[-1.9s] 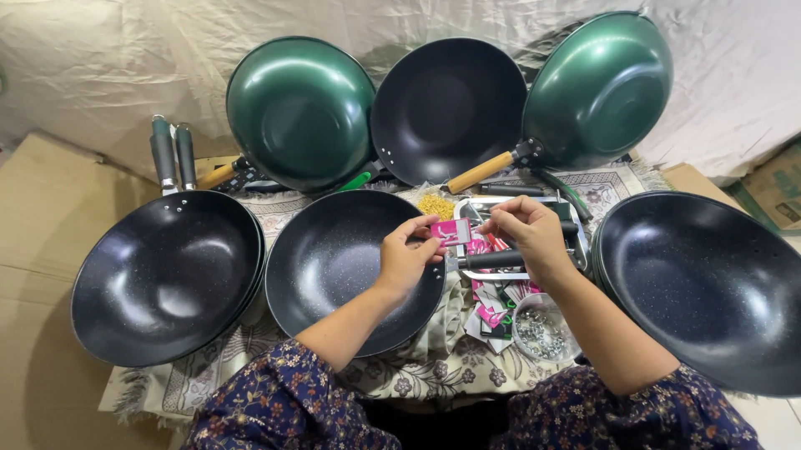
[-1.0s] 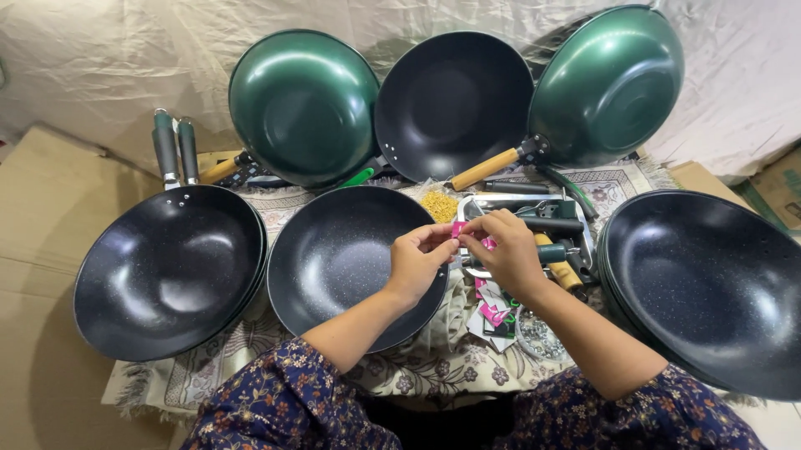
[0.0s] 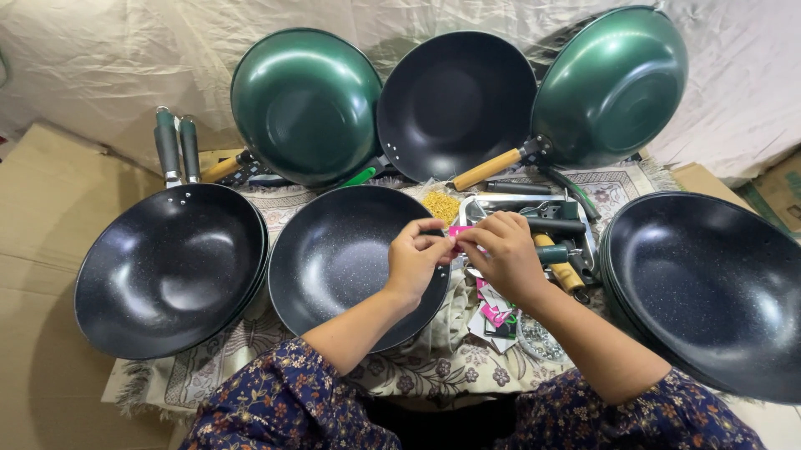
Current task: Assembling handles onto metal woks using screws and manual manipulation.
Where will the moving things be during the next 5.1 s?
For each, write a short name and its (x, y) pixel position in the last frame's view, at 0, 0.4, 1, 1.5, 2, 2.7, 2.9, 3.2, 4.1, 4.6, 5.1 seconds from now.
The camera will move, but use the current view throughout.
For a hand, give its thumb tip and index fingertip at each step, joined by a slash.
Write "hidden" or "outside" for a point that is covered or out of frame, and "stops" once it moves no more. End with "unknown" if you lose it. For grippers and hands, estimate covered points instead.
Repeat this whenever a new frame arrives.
left hand: (454, 240)/(444, 224) (455, 243)/(443, 228) (452, 242)/(440, 230) (452, 244)/(448, 237) (459, 249)/(460, 237) (456, 249)/(455, 241) (458, 249)/(456, 243) (458, 248)/(456, 243) (458, 252)/(447, 232) (460, 250)/(444, 225) (461, 251)/(445, 220)

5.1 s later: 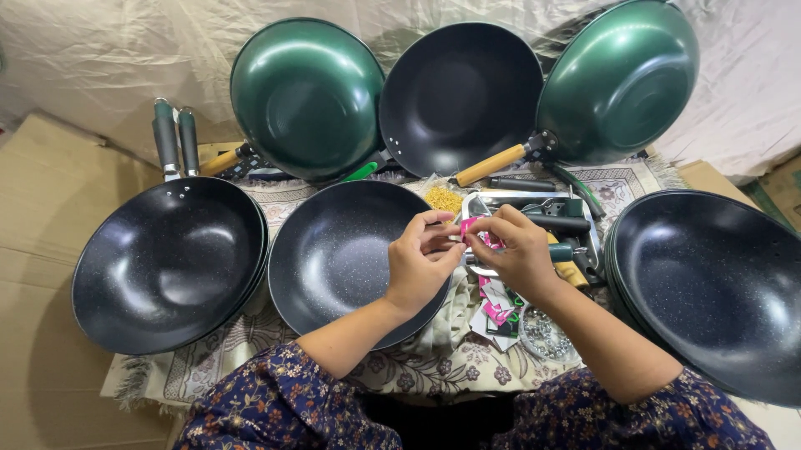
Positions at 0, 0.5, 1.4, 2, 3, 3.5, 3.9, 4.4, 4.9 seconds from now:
pink paper hang tag: (471, 230) (467, 233) (461, 237) (463, 244) (460, 251) (457, 248) (461, 248) (460, 258) (460, 261)
left hand: (464, 248)/(449, 215) (456, 241)/(444, 218) (452, 243)/(441, 225) (458, 248)/(451, 229) (443, 240)/(442, 226) (449, 243)/(443, 231) (452, 245)/(452, 232) stops
right hand: (469, 234)/(470, 232) (464, 238)/(465, 235) (463, 243)/(462, 235) (465, 242)/(466, 236) (473, 258)/(467, 252) (483, 248)/(477, 241) (478, 246)/(468, 231) (469, 257)/(464, 253) (469, 255)/(467, 256)

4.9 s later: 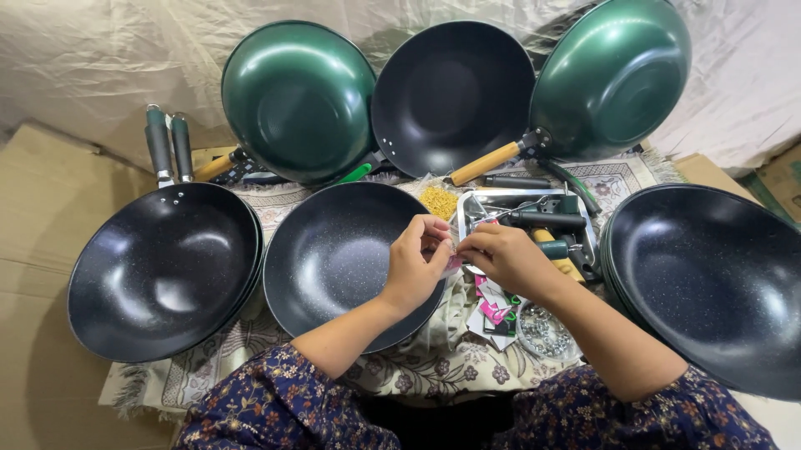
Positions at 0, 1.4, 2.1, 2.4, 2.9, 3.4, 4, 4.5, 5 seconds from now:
pink paper hang tag: (454, 259) (460, 259) (463, 258) (468, 259) (476, 257) (484, 236) (558, 236) (578, 245) (572, 250)
left hand: (449, 243)/(446, 232) (457, 253)/(451, 230) (459, 258)/(454, 235) (464, 259)/(454, 232) (466, 261)/(458, 235) (482, 243)/(486, 227) (554, 217)/(554, 205) (558, 234)/(563, 218) (553, 256)/(558, 234)
right hand: (463, 252)/(461, 253) (463, 245)/(463, 245) (469, 235)/(470, 233) (466, 239)/(465, 236) (466, 246)/(466, 240) (485, 235)/(485, 227) (556, 219)/(558, 211) (583, 228)/(588, 223) (580, 242)/(583, 240)

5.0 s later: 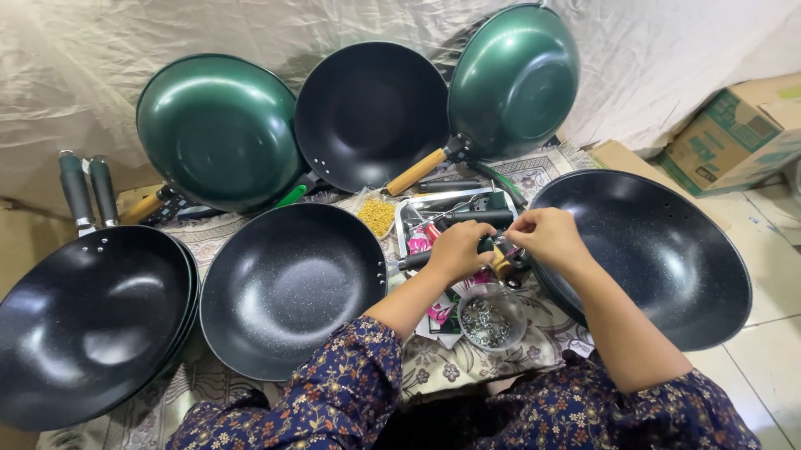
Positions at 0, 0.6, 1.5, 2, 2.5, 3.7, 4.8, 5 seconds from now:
left hand: (489, 256)/(491, 234) (492, 247)/(495, 234) (495, 228)/(495, 231) (496, 226)/(497, 221) (500, 225)/(498, 215) (490, 218)/(488, 211) (496, 215)/(488, 211) (499, 216)/(491, 212)
right hand: (511, 239)/(514, 237) (508, 240)/(508, 241) (504, 236)/(510, 239) (502, 232)/(512, 237) (501, 231)/(511, 236) (523, 242)/(516, 233) (509, 236)/(505, 221) (509, 229)/(509, 219)

